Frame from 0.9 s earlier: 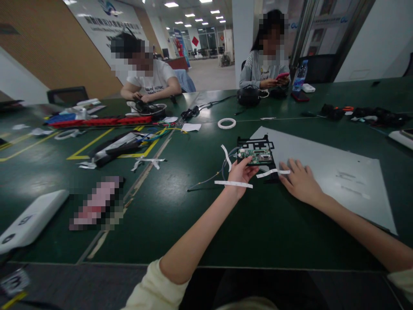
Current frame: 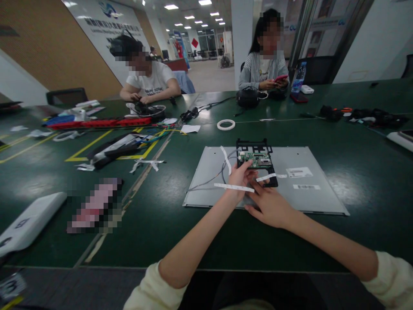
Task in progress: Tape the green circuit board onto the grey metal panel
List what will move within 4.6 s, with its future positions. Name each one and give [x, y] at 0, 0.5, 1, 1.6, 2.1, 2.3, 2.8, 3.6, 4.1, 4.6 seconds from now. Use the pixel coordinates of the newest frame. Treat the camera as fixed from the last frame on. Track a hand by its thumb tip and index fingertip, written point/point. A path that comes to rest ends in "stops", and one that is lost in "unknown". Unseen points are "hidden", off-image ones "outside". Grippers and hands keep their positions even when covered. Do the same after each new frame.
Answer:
green circuit board in black bracket: [254, 158] [255, 161] [257, 164] [260, 163] [269, 155] [264, 159] [255, 171] [257, 176] stops
long white tape strip: [234, 187] [235, 189] [237, 191] [238, 190] [249, 205] [234, 202] [223, 179] [217, 177] [220, 181] [222, 182]
white tape strip: [271, 176] [272, 178] [269, 181] [273, 180] [280, 172] [277, 176] [269, 187] [273, 194] stops
white tape strip: [226, 160] [227, 161] [230, 164] [233, 163] [242, 152] [236, 154] [235, 166] [234, 185] stops
left hand: [253, 162]/[247, 162] [254, 164]/[249, 163] [255, 166]/[252, 165] [259, 169]/[257, 165] [270, 174]/[264, 178] [257, 166]/[255, 169] [239, 160]/[237, 151] [232, 161]/[224, 157] [255, 178]/[245, 154] [252, 191]/[251, 160]
right hand: [248, 207]/[246, 193] [248, 211]/[246, 196] [284, 169]/[279, 162] [276, 167]/[277, 156] [285, 160]/[287, 150] [282, 164]/[283, 153] [270, 174]/[272, 166] [272, 180]/[269, 173] stops

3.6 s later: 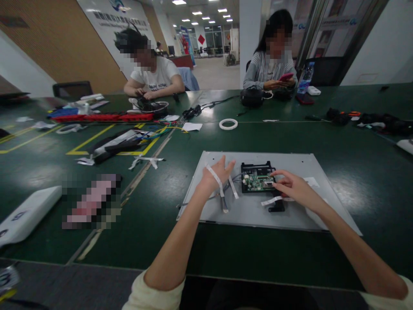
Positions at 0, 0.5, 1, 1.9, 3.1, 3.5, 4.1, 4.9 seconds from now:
long white tape strip: [217, 178] [220, 183] [222, 184] [222, 184] [222, 185] [239, 201] [227, 188] [223, 185]
white tape strip: [272, 200] [272, 200] [272, 200] [277, 201] [277, 193] [281, 191] [275, 185] [275, 175]
left hand: [233, 162]/[225, 157] [256, 182]/[247, 157] [252, 195]/[253, 163] [251, 195]/[253, 164] [253, 195]/[254, 166] [283, 193]/[279, 196] [257, 196]/[257, 165] [258, 192]/[260, 163]
right hand: [274, 185]/[271, 177] [275, 187]/[271, 180] [276, 186]/[272, 180] [286, 195]/[282, 195] [285, 193]/[285, 196] [282, 193]/[281, 194] [283, 184]/[282, 186] [287, 177]/[286, 176]

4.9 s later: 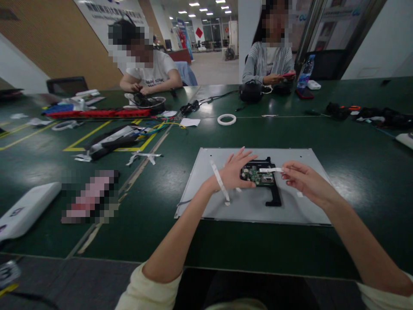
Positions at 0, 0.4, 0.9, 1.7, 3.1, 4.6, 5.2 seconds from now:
long white tape strip: [219, 180] [227, 186] [241, 196] [244, 199] [243, 199] [244, 198] [246, 208]
white tape strip: [272, 170] [272, 181] [276, 190] [276, 192] [278, 193] [277, 194] [284, 193]
left hand: [254, 187]/[257, 158] [272, 183]/[272, 185] [272, 193]/[272, 199] [269, 192]/[266, 201] [270, 195]/[269, 202] [264, 196]/[259, 201] [275, 197]/[287, 194]
right hand: [283, 171]/[282, 170] [275, 182]/[274, 183] [282, 192]/[283, 193] [285, 193]/[284, 190] [288, 191]/[278, 191] [289, 193]/[288, 193] [289, 194]/[288, 193]

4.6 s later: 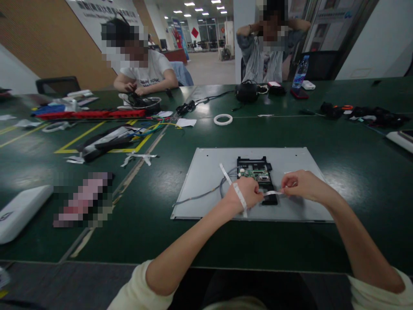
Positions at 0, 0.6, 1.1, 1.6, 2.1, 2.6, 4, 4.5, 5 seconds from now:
long white tape strip: [241, 197] [242, 206] [245, 207] [232, 196] [229, 190] [252, 155] [257, 155] [263, 160] [263, 162]
left hand: [260, 195]/[255, 200] [271, 196]/[282, 192] [269, 198]/[280, 194] [257, 173]/[264, 163] [244, 165]/[248, 157] [230, 159]/[234, 152] [237, 164]/[244, 158] [256, 160]/[260, 155] [255, 163]/[261, 158]
right hand: [284, 192]/[284, 191] [284, 192]/[284, 191] [287, 193]/[289, 191] [272, 178]/[269, 181] [248, 200]/[248, 194] [268, 170]/[267, 169] [269, 165]/[268, 166] [271, 167]/[270, 168] [273, 170]/[272, 169]

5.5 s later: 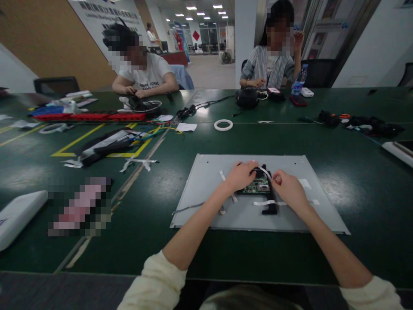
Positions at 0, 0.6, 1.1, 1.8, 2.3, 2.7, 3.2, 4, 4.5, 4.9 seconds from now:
white tape strip: [228, 186] [228, 186] [228, 186] [228, 186] [231, 188] [231, 189] [229, 183] [232, 184] [238, 172] [237, 172]
left hand: [254, 172]/[261, 165] [256, 172]/[262, 167] [257, 173]/[262, 166] [259, 167]/[262, 161] [226, 167]/[227, 166] [225, 176]/[228, 175] [225, 175]/[226, 171] [227, 174]/[228, 172] [229, 173]/[227, 160] [224, 191]/[229, 177]
right hand: [273, 181]/[273, 182] [280, 185]/[279, 185] [279, 184]/[277, 185] [282, 178]/[281, 180] [276, 180]/[272, 178] [264, 186]/[259, 183] [240, 206]/[230, 205] [243, 197]/[232, 195] [250, 183]/[240, 175] [245, 185]/[237, 174]

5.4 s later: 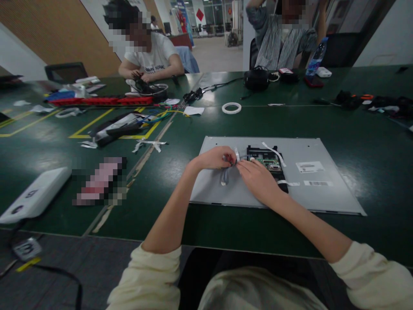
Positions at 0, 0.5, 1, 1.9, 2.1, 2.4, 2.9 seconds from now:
grey metal panel: [268, 171] [268, 171] [268, 171] [268, 171] [268, 171] [266, 173] [287, 166]
green circuit board in black bracket: [265, 162] [265, 162] [265, 162] [265, 162] [265, 162] [264, 163] [279, 155]
long white tape strip: [276, 152] [276, 152] [276, 152] [276, 152] [276, 152] [275, 151] [293, 147]
white tape strip: [285, 183] [285, 183] [285, 183] [285, 183] [280, 183] [275, 184] [284, 175]
white tape strip: [237, 157] [236, 162] [237, 164] [236, 165] [235, 165] [236, 165] [252, 153]
left hand: [229, 165]/[235, 165] [230, 165]/[238, 159] [234, 163]/[241, 157] [235, 161]/[239, 149] [230, 152]/[234, 141] [226, 152]/[232, 140] [223, 148]/[227, 136]
right hand: [244, 174]/[236, 168] [239, 176]/[232, 169] [233, 186]/[230, 173] [245, 216]/[232, 203] [265, 213]/[246, 192] [286, 211]/[274, 180] [291, 199]/[288, 171]

